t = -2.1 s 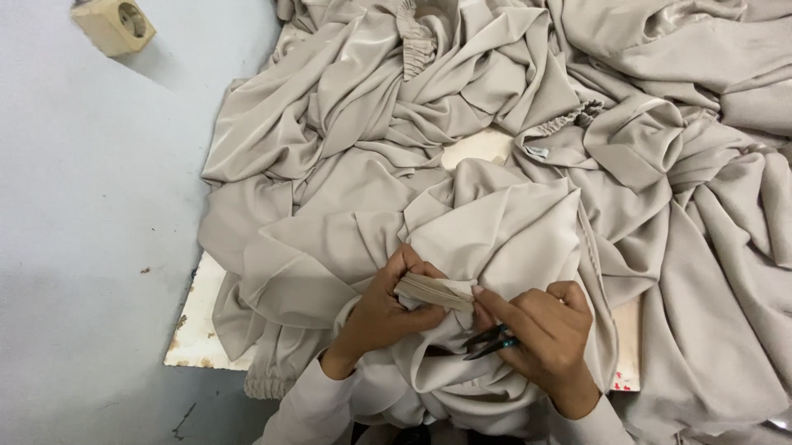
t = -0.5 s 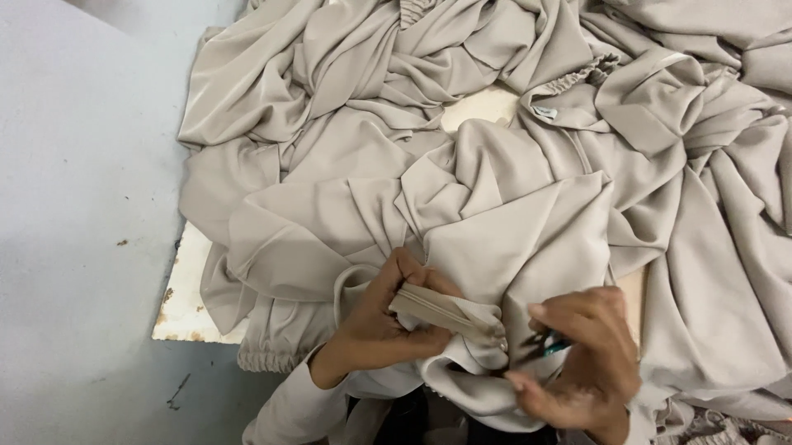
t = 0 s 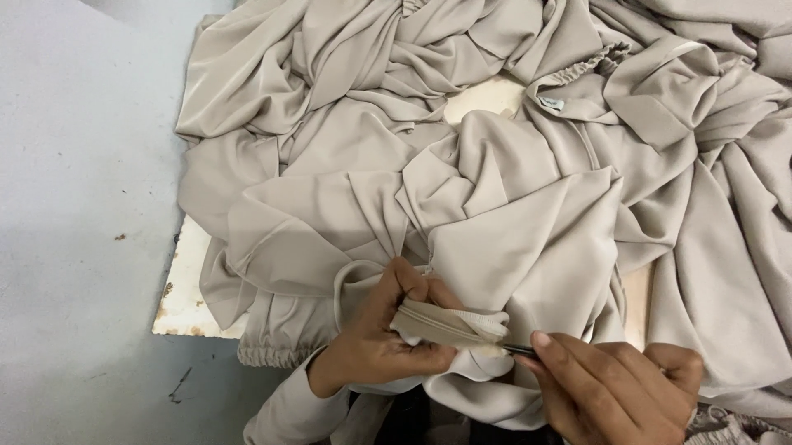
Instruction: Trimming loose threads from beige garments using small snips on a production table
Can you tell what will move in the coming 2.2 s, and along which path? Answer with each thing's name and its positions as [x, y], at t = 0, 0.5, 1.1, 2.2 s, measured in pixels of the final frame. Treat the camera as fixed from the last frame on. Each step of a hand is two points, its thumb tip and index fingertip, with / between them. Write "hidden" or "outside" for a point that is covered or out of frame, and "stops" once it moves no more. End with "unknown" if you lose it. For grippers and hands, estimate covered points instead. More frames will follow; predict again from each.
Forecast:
black and teal thread snips: [525, 351] [517, 357] [509, 365] [515, 367]
left hand: [456, 346]/[416, 310] [459, 349]/[417, 317] [453, 361]/[422, 318] [453, 362]/[418, 323]
right hand: [523, 342]/[542, 333] [524, 355]/[539, 338] [552, 376]/[527, 350] [545, 362]/[536, 349]

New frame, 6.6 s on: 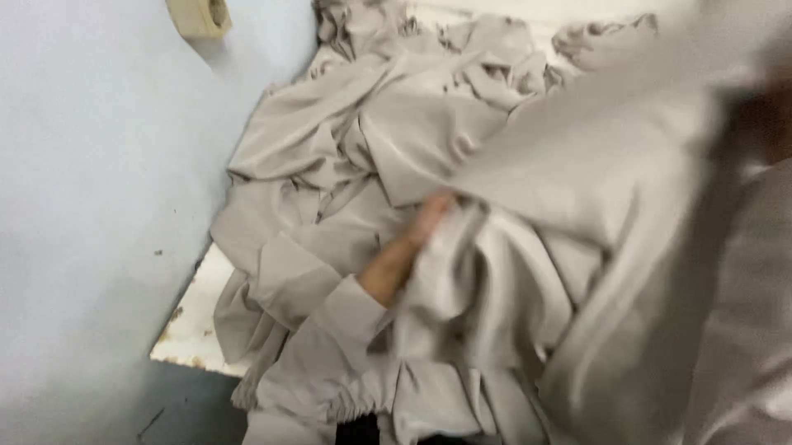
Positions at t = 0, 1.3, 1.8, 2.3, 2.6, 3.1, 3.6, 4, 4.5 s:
black and teal thread snips: hidden [612, 350] [644, 368] [595, 369] [586, 367] [570, 362] [607, 372] [610, 376] [584, 370]
beige garment with zipper: [569, 235] [499, 226] [504, 229] [499, 227] [500, 227] [502, 227] [501, 229] stops
left hand: [443, 235]/[461, 219] [529, 330]/[519, 318] [523, 335]/[490, 338] [513, 327]/[494, 339] [522, 336]/[496, 343] [519, 337]/[494, 342] [516, 336]/[493, 339] [501, 327]/[492, 319] [508, 336]/[502, 325]
right hand: [730, 36]/[726, 18] [571, 338]/[567, 341] [603, 353]/[597, 363] [575, 372]/[589, 350] [572, 370]/[581, 348] [574, 366]/[581, 350] [572, 384]/[595, 339] [584, 377]/[601, 353] [571, 369]/[583, 352]

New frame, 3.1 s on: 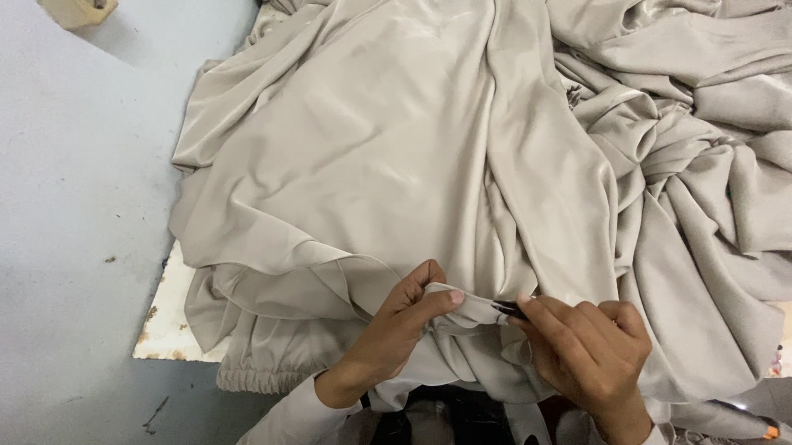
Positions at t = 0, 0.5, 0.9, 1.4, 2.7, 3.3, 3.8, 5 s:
black and teal thread snips: [514, 310] [558, 314] [561, 317] [531, 315] [537, 308] [499, 315] [498, 316] [653, 309]
beige garment with zipper: [427, 173] [427, 175] [425, 175] [424, 176] [415, 178] [410, 176] [413, 176] [417, 178]
left hand: [459, 290]/[434, 299] [455, 290]/[433, 297] [446, 281]/[439, 274] [449, 290]/[446, 280] [451, 294]/[446, 252] [450, 303]/[451, 260] [451, 305]/[457, 258] [400, 293]/[396, 288]
right hand: [519, 313]/[524, 296] [523, 331]/[545, 279] [535, 322]/[551, 294] [518, 316]/[529, 297] [515, 313]/[534, 284] [505, 317]/[512, 301] [504, 317]/[513, 298] [627, 290]/[611, 282]

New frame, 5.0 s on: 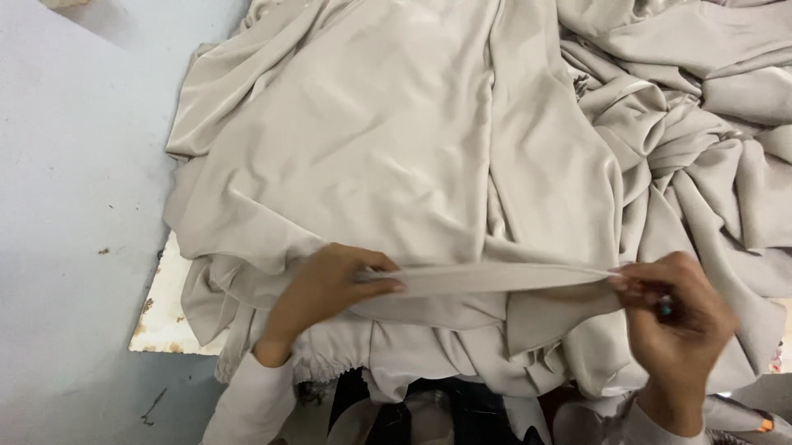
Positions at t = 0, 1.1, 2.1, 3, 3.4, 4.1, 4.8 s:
black and teal thread snips: [662, 304] [571, 297] [490, 288] [484, 294] [684, 261] [555, 218] [542, 285]
beige garment with zipper: [421, 167] [425, 161] [422, 160] [417, 163] [416, 156] [410, 151] [445, 178]
left hand: [402, 285]/[397, 280] [475, 303]/[423, 289] [484, 307]/[440, 296] [476, 306]/[432, 297] [378, 259]/[368, 254] [209, 226]/[226, 231] [159, 223]/[179, 208]
right hand: [635, 284]/[619, 276] [563, 294]/[546, 271] [518, 287]/[505, 278] [512, 301]/[498, 290] [643, 231]/[644, 232] [532, 222]/[517, 213] [687, 272]/[676, 268]

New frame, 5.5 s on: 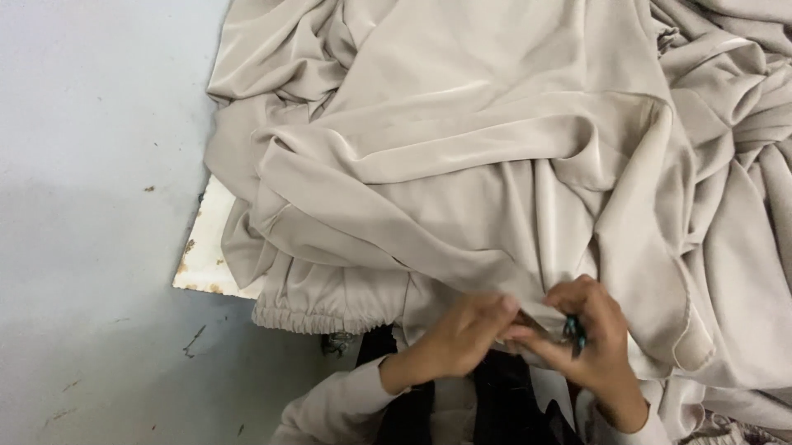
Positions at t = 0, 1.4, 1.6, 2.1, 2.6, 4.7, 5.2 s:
black and teal thread snips: [574, 334] hidden hidden hidden [533, 321] [605, 307] [574, 346]
beige garment with zipper: [489, 167] [502, 155] [501, 155] [496, 148] [499, 152] [454, 173] [448, 162]
left hand: [512, 306]/[524, 345] [336, 174]/[352, 158] [335, 182]/[355, 163] [277, 209]/[223, 194] [462, 239]/[466, 247] unknown

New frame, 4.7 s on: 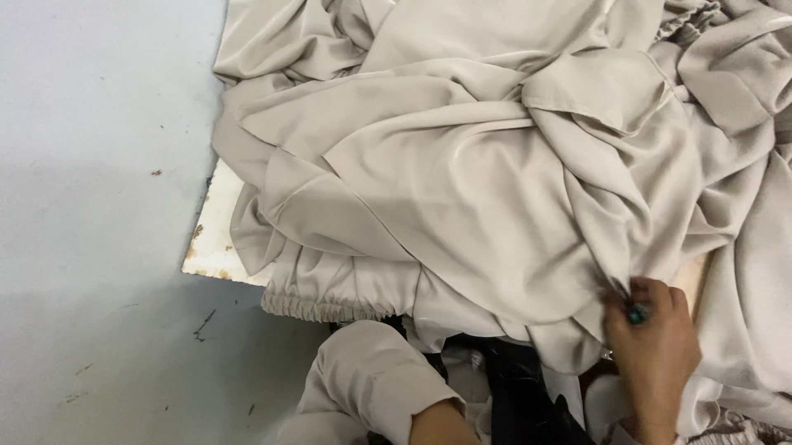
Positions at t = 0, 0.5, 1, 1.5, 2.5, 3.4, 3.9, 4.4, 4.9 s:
black and teal thread snips: [631, 307] [598, 347] [663, 313] [706, 349] [633, 280] outside outside [726, 179] [641, 249]
beige garment with zipper: [476, 161] [474, 149] [489, 140] [488, 148] outside stops
beige garment with elastic waistband: hidden hidden hidden hidden [538, 245] [574, 275] [576, 265] [539, 275] [539, 294]
right hand: [607, 298]/[637, 281] [616, 321]/[606, 307] [661, 280]/[685, 282] [653, 333]/[660, 315] [574, 285]/[564, 256] [767, 168]/[753, 193] outside [708, 182]/[724, 171] [598, 254]/[633, 225]

